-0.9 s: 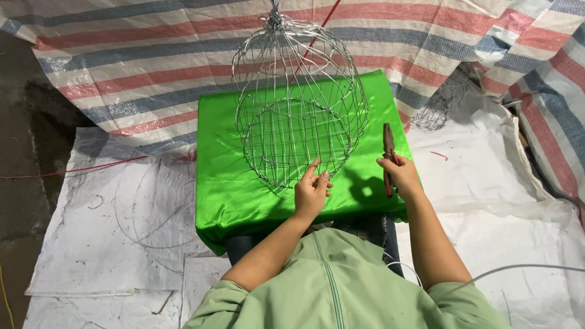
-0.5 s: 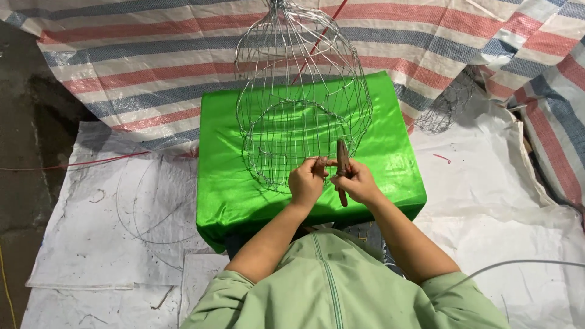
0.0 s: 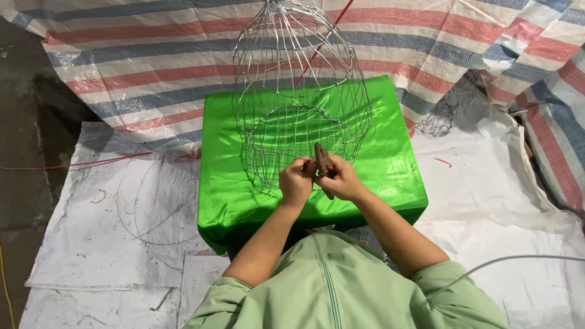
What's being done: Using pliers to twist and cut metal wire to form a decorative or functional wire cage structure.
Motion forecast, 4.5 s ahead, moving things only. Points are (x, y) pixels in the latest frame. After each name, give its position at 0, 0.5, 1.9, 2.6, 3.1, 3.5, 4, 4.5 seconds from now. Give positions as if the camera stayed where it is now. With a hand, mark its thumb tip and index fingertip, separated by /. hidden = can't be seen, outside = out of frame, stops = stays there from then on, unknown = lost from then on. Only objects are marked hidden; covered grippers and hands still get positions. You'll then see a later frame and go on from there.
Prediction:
red-handled pliers: (324, 168) (322, 180) (352, 202) (335, 210) (334, 207) (339, 205) (341, 183) (340, 179)
left hand: (317, 158)/(314, 166) (316, 172)/(307, 190) (314, 175)/(322, 166) (314, 173)/(311, 171) (321, 172)/(313, 174) (323, 172)/(316, 171) (316, 172)/(314, 171) (316, 171)/(314, 171)
right hand: (313, 179)/(320, 175) (313, 196)/(325, 193) (347, 220)/(337, 210) (334, 227)/(328, 228) (334, 224)/(320, 221) (337, 223)/(328, 221) (345, 198)/(341, 179) (345, 188)/(343, 177)

